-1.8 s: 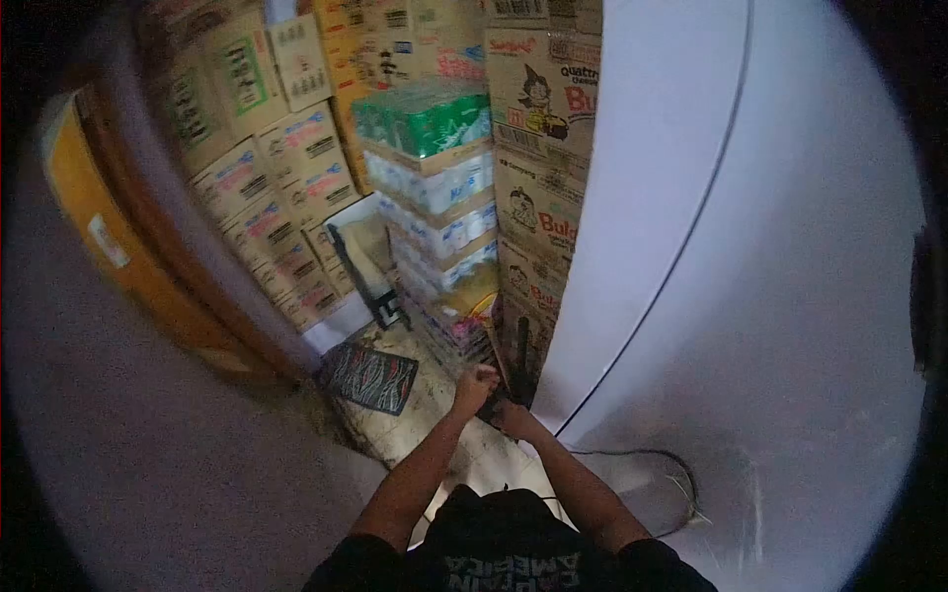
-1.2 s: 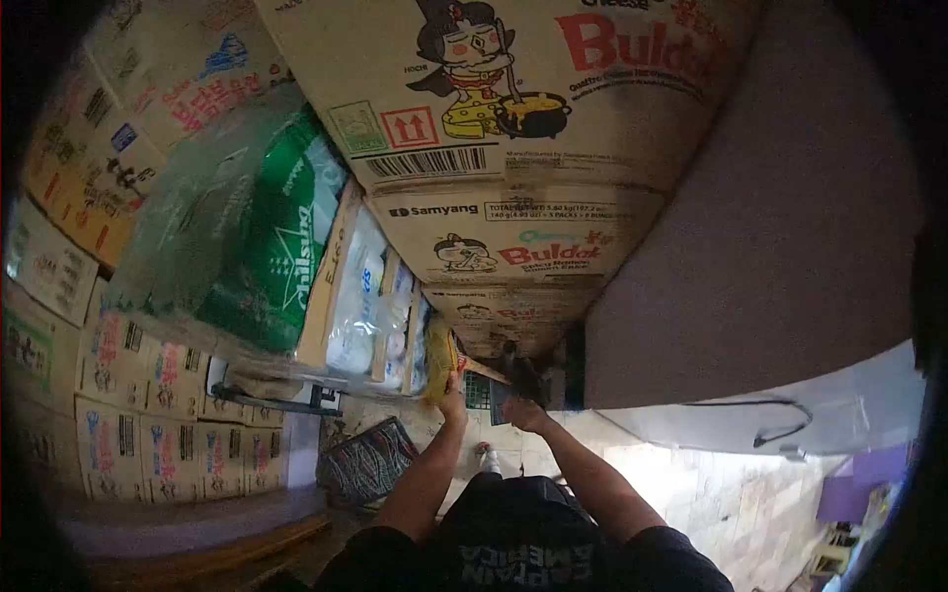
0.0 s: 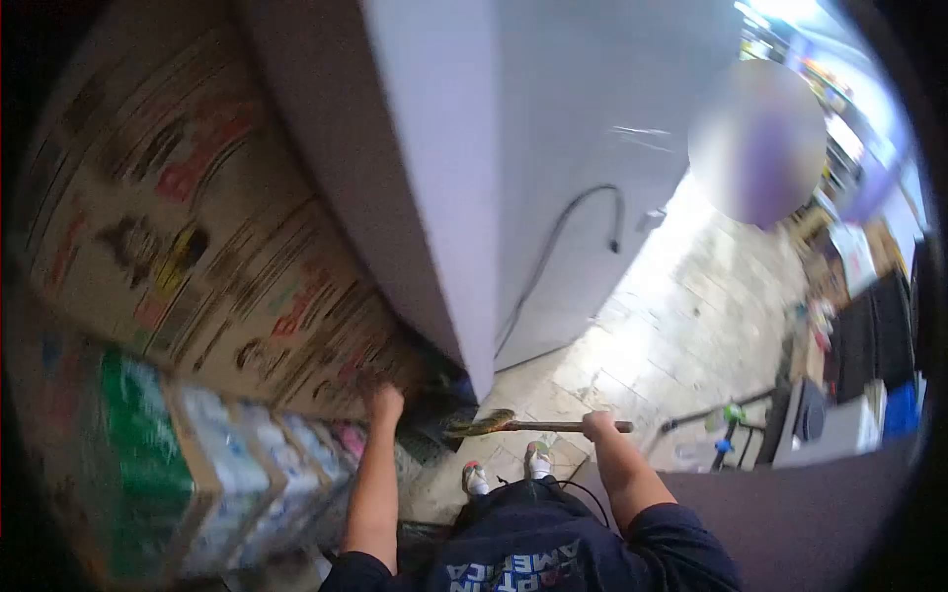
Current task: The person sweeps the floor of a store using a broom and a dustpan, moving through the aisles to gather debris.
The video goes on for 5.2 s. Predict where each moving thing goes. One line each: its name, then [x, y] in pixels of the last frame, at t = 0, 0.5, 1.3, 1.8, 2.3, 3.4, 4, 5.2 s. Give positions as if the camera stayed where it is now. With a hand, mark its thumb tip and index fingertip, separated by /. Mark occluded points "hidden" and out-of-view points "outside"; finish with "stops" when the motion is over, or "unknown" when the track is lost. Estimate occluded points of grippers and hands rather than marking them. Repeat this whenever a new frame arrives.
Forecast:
straw broom with wooden handle: [507, 423] [611, 448] [730, 321] [767, 254] [766, 199] [737, 112] [729, 88] [724, 62]
black long-handled dustpan: [427, 411] [445, 428] [646, 348] [659, 302] [657, 250] [661, 211] hidden hidden
left hand: [392, 389]/[384, 377] [417, 430]/[411, 435] [624, 357]/[622, 362] [671, 283]/[671, 285] [672, 229]/[671, 232] [668, 163]/[665, 168] [703, 107]/[703, 109] [719, 74]/[719, 76]
right hand: [589, 434]/[591, 429] [593, 479]/[589, 478] [686, 369]/[690, 365] [737, 314]/[739, 315] [760, 251]/[757, 252] [738, 142]/[737, 143] [722, 108]/[724, 108] [721, 76]/[721, 77]

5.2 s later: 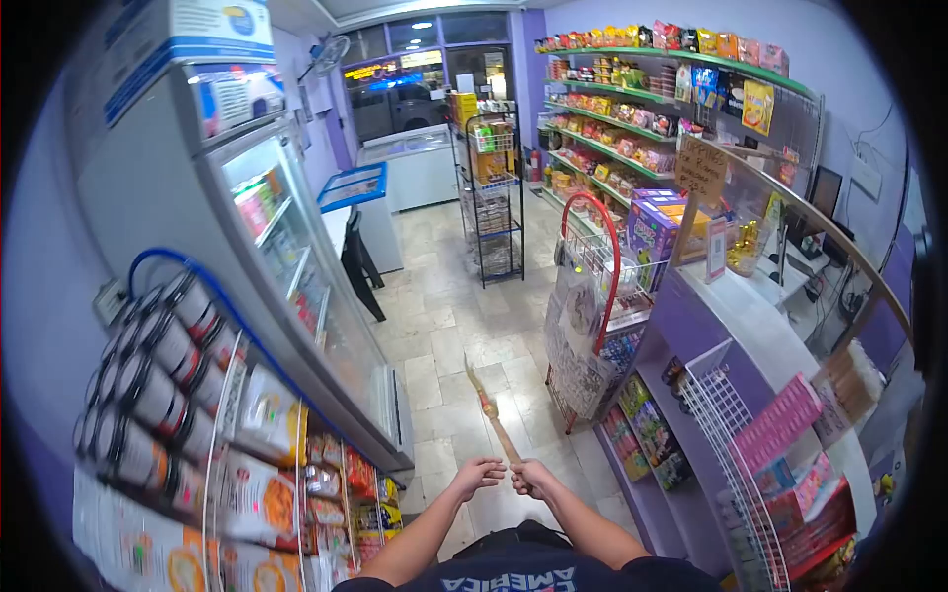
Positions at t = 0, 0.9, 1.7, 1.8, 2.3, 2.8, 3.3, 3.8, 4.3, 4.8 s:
straw broom with wooden handle: [490, 410] [506, 230] [559, 178] [558, 174] [566, 157] [541, 145] [516, 141] [523, 141] [525, 162] [513, 145]
left hand: [494, 463]/[501, 462] [484, 245]/[488, 249] [551, 200]/[554, 203] [559, 197]/[561, 199] [574, 168]/[575, 170] [538, 165]/[540, 166] [520, 150]/[520, 152] [517, 145]/[518, 147] [514, 150]/[514, 151] [509, 150]/[510, 152]
right hand: [512, 466]/[511, 470] [503, 247]/[503, 248] [562, 194]/[563, 195] [564, 189]/[566, 190] [575, 168]/[576, 169] [555, 151]/[555, 152] [531, 143]/[530, 147] [530, 144]/[531, 146] [527, 166]/[527, 167] [525, 146]/[525, 147]

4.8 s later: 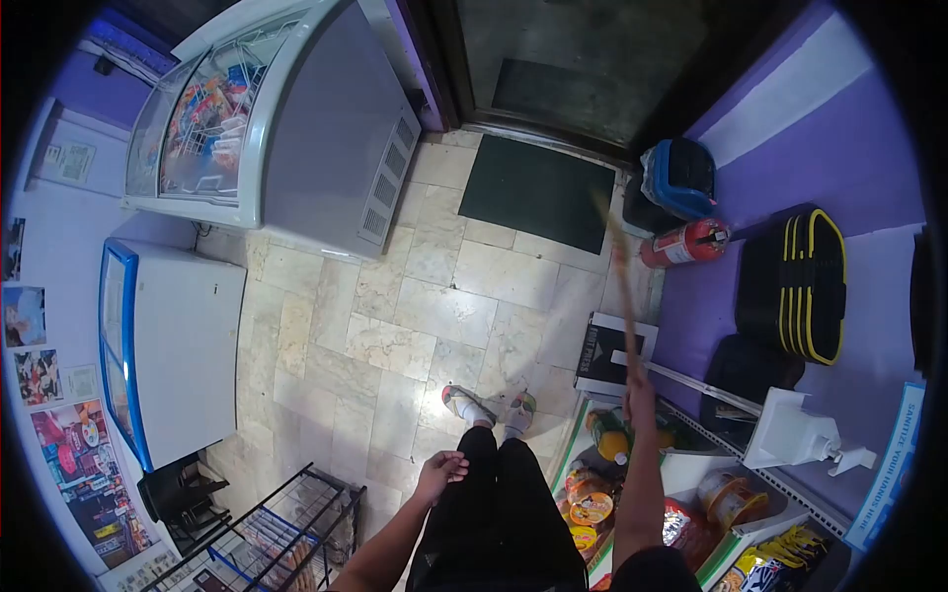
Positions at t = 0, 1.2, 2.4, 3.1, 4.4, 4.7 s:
straw broom with wooden handle: [619, 259] [535, 229] [479, 194] [429, 239] [367, 248] [384, 328]
left hand: [457, 460]/[462, 457] [501, 343]/[502, 342] [491, 340]/[494, 339] [458, 359]/[463, 354] [400, 419]/[406, 413] [384, 434]/[389, 428]
right hand: [629, 377]/[625, 371] [612, 294]/[604, 280] [539, 236]/[535, 234] [479, 292]/[477, 289] [447, 278]/[442, 258] [411, 356]/[411, 357]

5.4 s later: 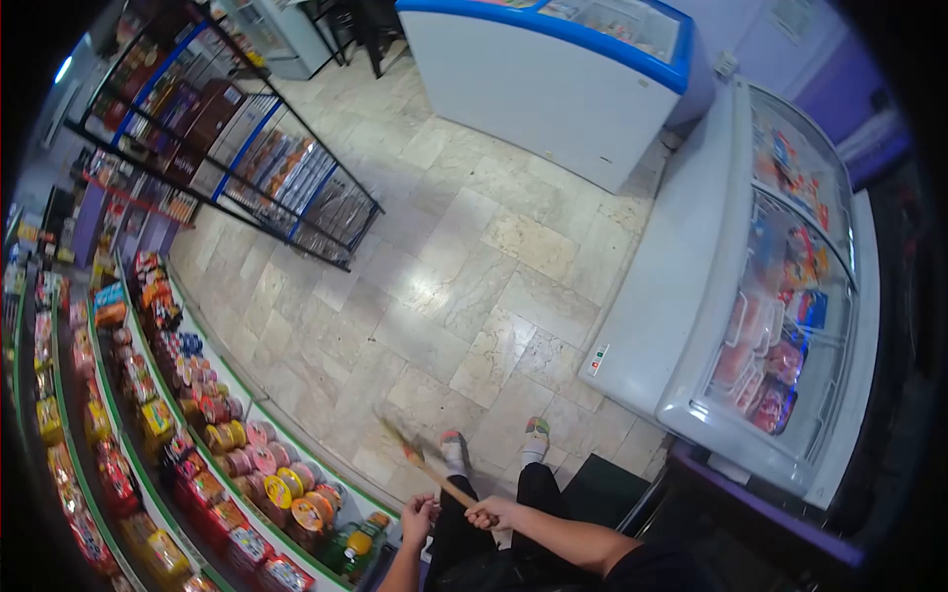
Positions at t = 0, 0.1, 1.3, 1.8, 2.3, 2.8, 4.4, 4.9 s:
straw broom with wooden handle: [416, 457] [442, 494] [385, 403] [326, 487] [312, 357] [407, 212] [536, 272] [471, 116]
left hand: [430, 503]/[432, 498] [437, 519]/[439, 515] [386, 535]/[387, 530] [344, 533]/[347, 529] [340, 523]/[342, 519] [344, 427]/[349, 425] [335, 242]/[340, 244] [350, 204]/[355, 206]
right hand: [467, 510]/[470, 513] [471, 506]/[474, 505] [425, 394]/[426, 394] [380, 523]/[383, 507] [351, 371]/[352, 366] [445, 264]/[442, 263] [508, 278]/[507, 279] [482, 170]/[486, 169]

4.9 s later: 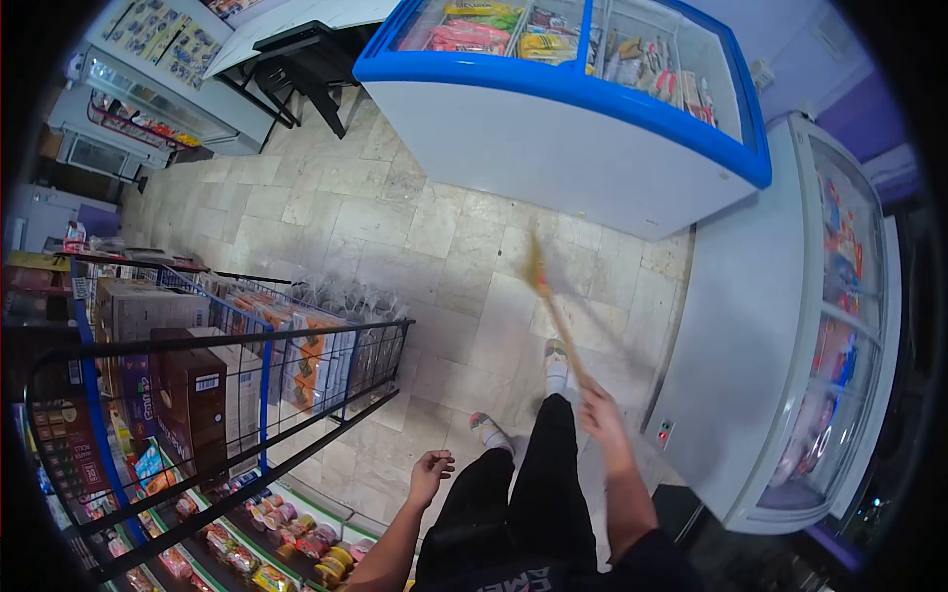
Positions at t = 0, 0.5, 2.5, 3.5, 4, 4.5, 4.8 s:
straw broom with wooden handle: [542, 287] [598, 236] [539, 230] [455, 273] [312, 204] [384, 205] [322, 193]
left hand: [445, 461]/[448, 457] [511, 414]/[514, 411] [395, 348]/[399, 344] [463, 260]/[466, 258] [493, 269]/[492, 268] [479, 256]/[479, 254] [502, 277]/[499, 274]
right hand: [585, 390]/[583, 378] [582, 285]/[586, 279] [532, 249]/[533, 246] [480, 247]/[486, 242] [359, 186]/[374, 186] [405, 180]/[406, 179] [377, 197]/[381, 199]

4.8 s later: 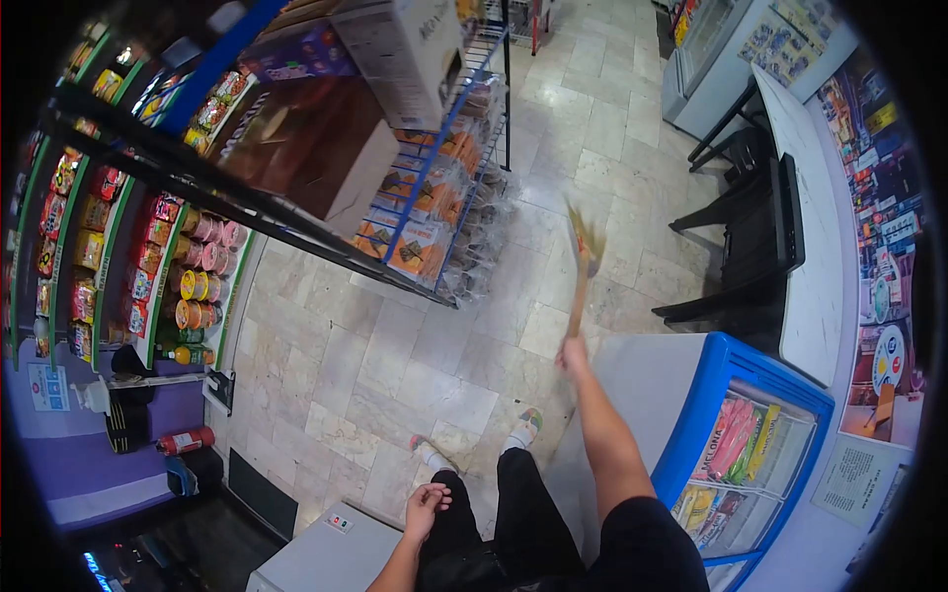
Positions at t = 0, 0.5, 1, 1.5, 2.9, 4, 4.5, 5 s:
straw broom with wooden handle: [584, 266] [284, 492] [302, 356] [217, 406] [240, 286] [319, 136] [254, 117] [340, 102]
left hand: [439, 492]/[443, 487] [324, 491]/[328, 486] [263, 499]/[265, 494] [235, 408]/[237, 404] [176, 333]/[180, 331] [199, 214]/[204, 212] [216, 142]/[221, 139] [241, 114]/[247, 113]
right hand: [566, 339]/[562, 345] [337, 517]/[338, 517] [328, 368]/[330, 373] [255, 406]/[254, 407] [261, 289]/[261, 287] [327, 149]/[327, 147] [243, 147]/[246, 145] [346, 119]/[346, 118]

